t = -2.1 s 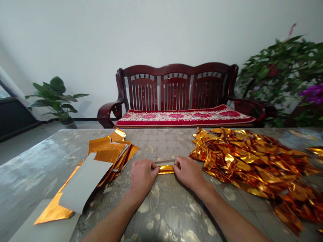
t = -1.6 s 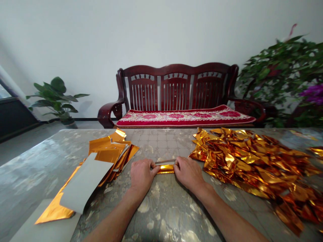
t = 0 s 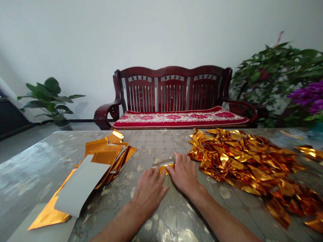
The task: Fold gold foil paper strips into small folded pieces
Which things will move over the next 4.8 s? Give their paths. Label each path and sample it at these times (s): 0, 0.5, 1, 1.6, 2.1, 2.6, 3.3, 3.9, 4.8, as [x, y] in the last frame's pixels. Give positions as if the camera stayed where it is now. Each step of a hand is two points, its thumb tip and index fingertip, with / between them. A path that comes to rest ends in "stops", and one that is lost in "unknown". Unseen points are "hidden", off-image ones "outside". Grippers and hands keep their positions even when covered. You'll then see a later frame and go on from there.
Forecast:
left hand: [167, 186]/[167, 171] [162, 190]/[160, 175] [154, 175]/[158, 171] [157, 172]/[160, 168] [159, 172]/[162, 171] [151, 173]/[161, 168] [160, 173]/[161, 172] [154, 171]/[159, 171] [156, 170]/[157, 173]
right hand: [170, 165]/[174, 155] [173, 163]/[175, 155] [175, 167]/[170, 166] [167, 169]/[169, 172] [163, 169]/[163, 170] [164, 172]/[166, 172] [164, 172]/[164, 175] [163, 168]/[165, 172] [166, 166]/[166, 170]

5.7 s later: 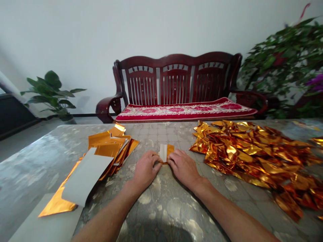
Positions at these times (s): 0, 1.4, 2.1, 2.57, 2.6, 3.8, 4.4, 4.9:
left hand: [160, 163]/[162, 165] [160, 166]/[162, 167] [157, 168]/[162, 169] [157, 169]/[161, 172] [157, 169]/[161, 172] [160, 172]/[162, 171] [161, 175]/[161, 175] [161, 173]/[161, 175]
right hand: [169, 160]/[170, 162] [168, 160]/[169, 163] [167, 162]/[169, 166] [166, 162]/[169, 165] [166, 161]/[169, 165] [165, 161]/[168, 163] [171, 161]/[167, 156] [168, 159]/[167, 159]

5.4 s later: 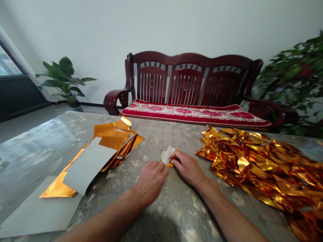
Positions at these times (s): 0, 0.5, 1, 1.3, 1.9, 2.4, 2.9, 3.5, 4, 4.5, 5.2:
small folded gold foil paper: [169, 158] [169, 157] [170, 158] [168, 159] [168, 159] [169, 160] [170, 158] [171, 163] [174, 167] [175, 168] [174, 172]
left hand: [165, 175]/[167, 175] [162, 175]/[166, 173] [163, 174]/[165, 172] [161, 172]/[163, 173] [161, 173]/[163, 174] [162, 175]/[164, 177] [171, 171]/[169, 173] [171, 175]/[174, 169] [175, 182]/[177, 175] [175, 183]/[178, 174] [175, 184]/[170, 172]
right hand: [172, 160]/[171, 161] [172, 159]/[169, 159] [172, 160]/[167, 156] [172, 162]/[166, 157] [172, 160]/[169, 159] [174, 162]/[172, 160] [175, 159]/[174, 161] [178, 156]/[177, 158] [177, 157]/[177, 158] [176, 160]/[177, 163] [174, 163]/[170, 163]

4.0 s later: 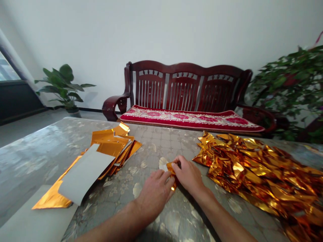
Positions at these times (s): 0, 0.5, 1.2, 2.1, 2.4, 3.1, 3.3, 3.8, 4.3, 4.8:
small folded gold foil paper: [172, 173] [173, 175] [172, 179] [172, 181] [172, 182] [171, 180] [172, 181] [173, 180] [175, 179] [174, 178]
left hand: [173, 189]/[175, 182] [173, 191]/[175, 180] [172, 191]/[168, 179] [172, 190]/[168, 177] [171, 190]/[165, 178] [171, 191]/[165, 174] [171, 189]/[167, 174] [172, 189]/[169, 177] [170, 189]/[168, 179] [172, 186]/[172, 177]
right hand: [175, 163]/[174, 164] [173, 166]/[175, 170] [172, 169]/[168, 170] [171, 171]/[167, 174] [173, 172]/[166, 174] [172, 176]/[169, 179] [175, 178]/[169, 179] [181, 176]/[171, 179] [187, 175]/[181, 182] [181, 176]/[171, 176]

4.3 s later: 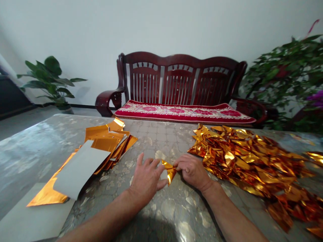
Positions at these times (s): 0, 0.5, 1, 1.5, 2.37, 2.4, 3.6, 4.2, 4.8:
small folded gold foil paper: [170, 170] [170, 169] [166, 169] [163, 168] [163, 171] [163, 171] [162, 167] [162, 168] [166, 168]
left hand: [166, 179]/[164, 171] [167, 177]/[167, 168] [160, 169]/[161, 168] [160, 170]/[158, 167] [157, 165]/[156, 166] [157, 165]/[156, 166] [170, 203]/[165, 176] [168, 205]/[166, 176] [166, 190]/[168, 176]
right hand: [182, 166]/[177, 173] [176, 167]/[167, 168] [177, 171]/[175, 175] [167, 171]/[169, 173] [167, 167]/[167, 167] [167, 167]/[167, 167] [166, 165]/[167, 166] [167, 164]/[167, 166] [174, 164]/[170, 165]

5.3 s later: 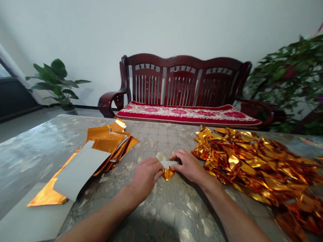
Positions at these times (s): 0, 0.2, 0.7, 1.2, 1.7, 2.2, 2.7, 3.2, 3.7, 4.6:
small folded gold foil paper: [168, 170] [167, 171] [167, 171] [167, 173] [167, 173] [166, 173] [167, 173] [168, 178] [167, 169] [164, 156]
left hand: [163, 170]/[162, 172] [160, 170]/[162, 159] [160, 171]/[160, 165] [159, 166]/[159, 167] [159, 168]/[158, 171] [155, 171]/[156, 174] [162, 170]/[158, 164] [162, 174]/[159, 174] [166, 167]/[165, 173] [161, 158]/[163, 163]
right hand: [173, 166]/[171, 161] [174, 166]/[172, 161] [174, 166]/[174, 166] [173, 166]/[172, 168] [173, 166]/[173, 171] [179, 171]/[172, 174] [174, 169]/[174, 168] [175, 171]/[173, 170] [170, 161]/[170, 164] [165, 164]/[170, 170]

